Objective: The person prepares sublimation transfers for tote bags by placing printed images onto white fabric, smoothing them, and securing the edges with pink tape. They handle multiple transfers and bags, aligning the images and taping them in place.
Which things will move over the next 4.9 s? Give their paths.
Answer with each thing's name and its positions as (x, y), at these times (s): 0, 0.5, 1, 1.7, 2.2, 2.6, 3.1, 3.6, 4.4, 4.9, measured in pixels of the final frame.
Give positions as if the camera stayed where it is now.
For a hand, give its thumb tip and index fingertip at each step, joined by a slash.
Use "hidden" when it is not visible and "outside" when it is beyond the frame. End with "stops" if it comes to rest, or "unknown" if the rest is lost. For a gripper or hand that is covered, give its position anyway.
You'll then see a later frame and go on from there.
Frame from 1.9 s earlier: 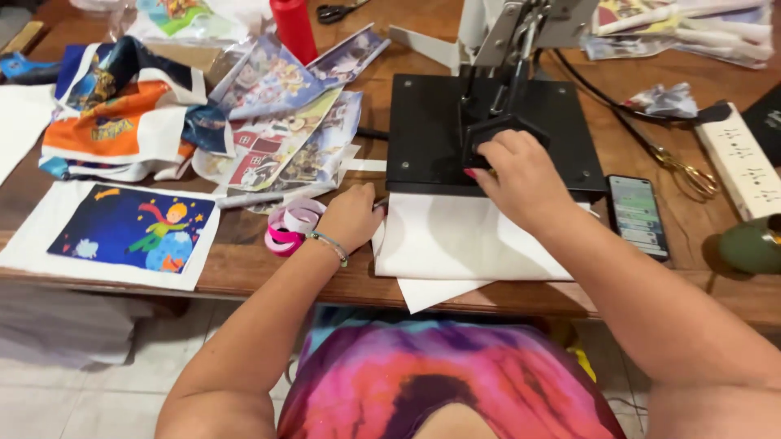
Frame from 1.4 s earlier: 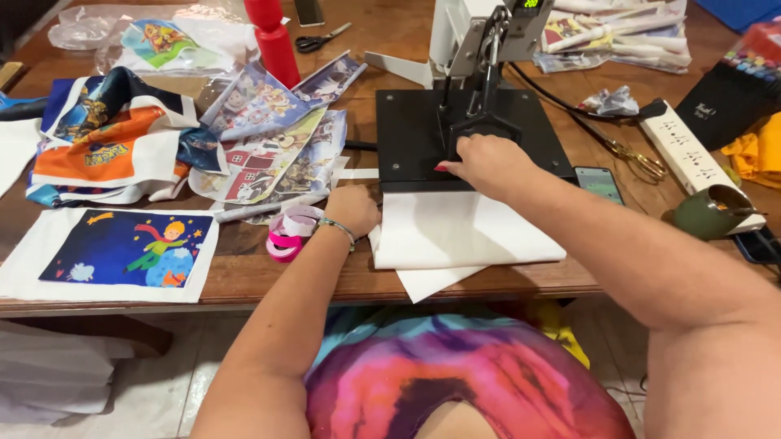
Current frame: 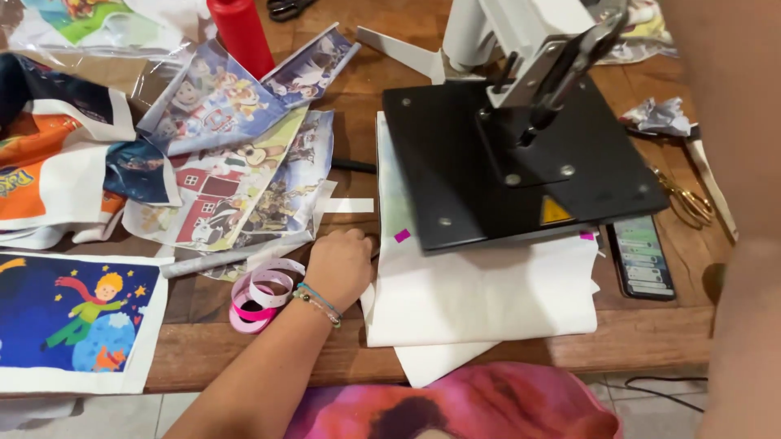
black heat press top plate with handle: hidden hidden (582, 97) (606, 100) stops
Paw Patrol transfer paper sheet: (393, 183) (393, 183) (393, 183) (457, 199) (467, 195) (466, 197) (475, 198) (498, 228) (628, 245) (688, 281)
left hand: (368, 267)/(362, 256) (362, 259)/(357, 252) (361, 276)/(357, 257) (352, 163)/(370, 149) (358, 153)/(380, 124) (352, 150)/(380, 131) (359, 145)/(374, 137) (362, 141)/(370, 141) (358, 146)/(374, 130) (528, 276)/(525, 185)

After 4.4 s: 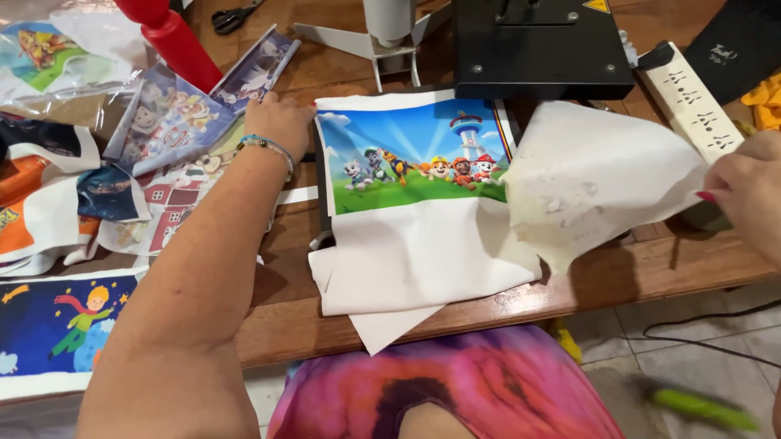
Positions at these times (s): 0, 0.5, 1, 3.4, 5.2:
Paw Patrol transfer paper sheet: (592, 177) (615, 190) (537, 280) hidden hidden
left hand: (298, 125)/(315, 108) (440, 212)/(425, 126) (475, 302)/(497, 267) (553, 342)/(561, 291) outside
right hand: (714, 185)/(717, 195) (696, 267)/(703, 274) (564, 314)/(560, 270) (558, 252)/(553, 233) (685, 72)/(647, 25)

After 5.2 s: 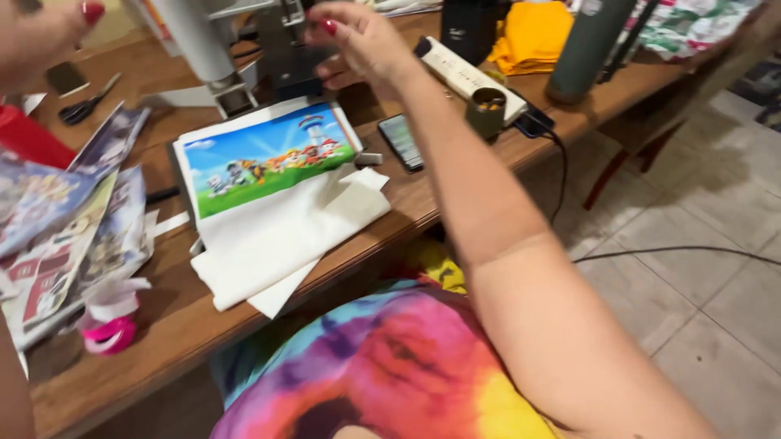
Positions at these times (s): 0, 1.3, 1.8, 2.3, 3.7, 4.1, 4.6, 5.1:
white tote fabric with Paw Patrol print: (283, 195) (283, 195) (283, 195) (283, 195) (283, 195) (283, 195) (283, 195) (299, 232)

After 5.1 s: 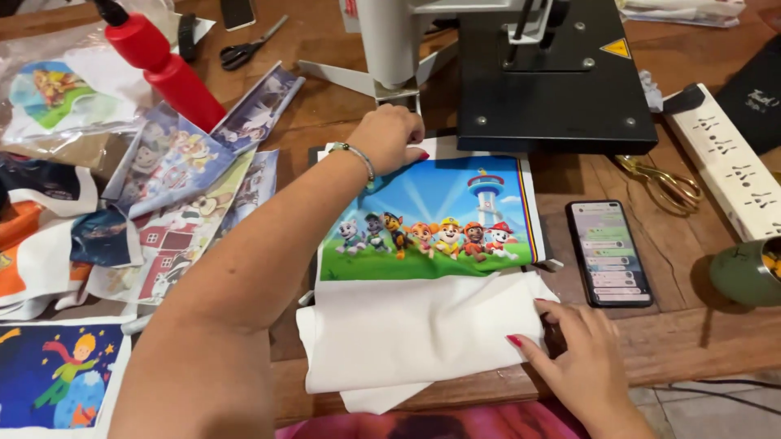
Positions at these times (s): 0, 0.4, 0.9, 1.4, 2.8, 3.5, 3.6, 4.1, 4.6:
white tote fabric with Paw Patrol print: (425, 274) (422, 276) (423, 270) (413, 243) (421, 230) (418, 234) (420, 233) (423, 242) (429, 251)
left hand: (423, 154)/(418, 142) (421, 154)/(414, 148) (404, 128)/(406, 126) (389, 73)/(388, 72) (368, 127)/(360, 125) (408, 133)/(418, 130) (407, 125)/(414, 125) (381, 108)/(380, 88) (443, 88)/(440, 96)
right hand: (517, 342)/(538, 309) (531, 341)/(527, 325) (548, 350)/(541, 334) (525, 353)/(523, 333) (536, 271)/(536, 266) (512, 329)/(505, 312) (510, 332)/(504, 313) (521, 302)/(519, 275) (519, 307)/(515, 286)

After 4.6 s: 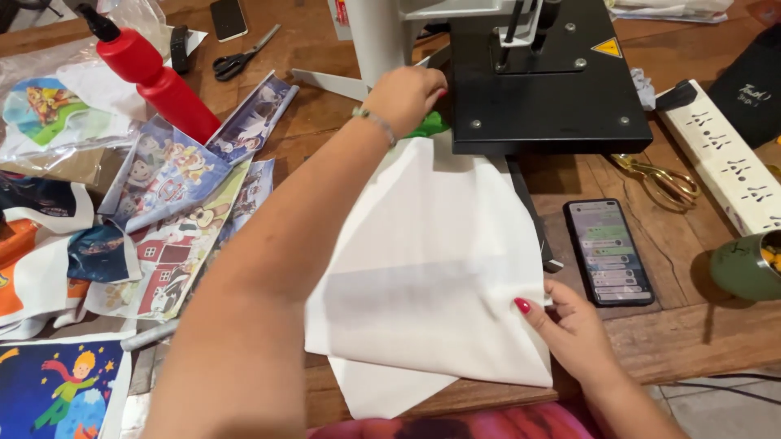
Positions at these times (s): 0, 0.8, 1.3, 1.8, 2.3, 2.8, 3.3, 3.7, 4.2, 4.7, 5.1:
white tote fabric with Paw Patrol print: (430, 254) (440, 256) (418, 240) (420, 248) (419, 248) (416, 253) (423, 248) stops
left hand: (437, 90)/(435, 98) (445, 96)/(457, 74) (323, 130)/(308, 153) (324, 134)/(322, 137) (325, 142)/(322, 136) (406, 143)/(426, 135) (399, 129)/(419, 112) (401, 116)/(403, 110) (406, 122)/(405, 72) (352, 147)/(353, 136) (323, 140)/(317, 158)
right hand: (522, 307)/(518, 286) (526, 311)/(516, 302) (528, 297)/(531, 272) (509, 233)/(517, 208) (510, 185)/(518, 180) (532, 282)/(539, 268) (517, 378)/(537, 298) (518, 383)/(519, 313) (519, 378)/(521, 313) (539, 347)/(526, 330) (535, 341)/(523, 316)

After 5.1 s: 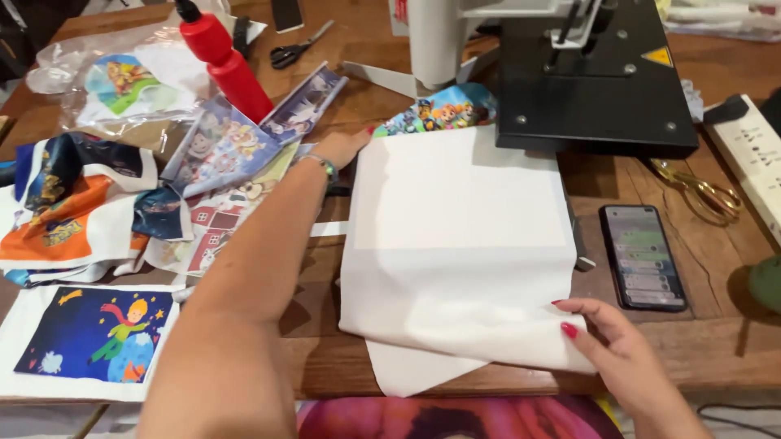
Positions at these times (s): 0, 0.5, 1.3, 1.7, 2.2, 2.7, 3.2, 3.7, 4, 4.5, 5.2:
white tote fabric with Paw Patrol print: (461, 238) (462, 238) (459, 241) (459, 241) (459, 241) (463, 248) (467, 252) (466, 248) (462, 248) (461, 255) (463, 240)
left hand: (375, 128)/(364, 146) (370, 134)/(365, 139) (354, 141)/(345, 119) (386, 329)/(397, 321) (345, 311)/(353, 299) (468, 150)/(470, 136) (487, 131)/(487, 129) (448, 128)/(453, 125) (384, 286)/(375, 266) (350, 304)/(335, 281) (362, 303)/(355, 278)
right hand: (567, 334)/(557, 310) (569, 355)/(548, 318) (626, 320)/(630, 306) (611, 329)/(650, 282) (631, 324)/(655, 302) (586, 338)/(593, 321) (581, 339)/(585, 324) (573, 337)/(580, 311) (570, 330)/(575, 306) (572, 317)/(577, 293) (573, 291)/(573, 282)

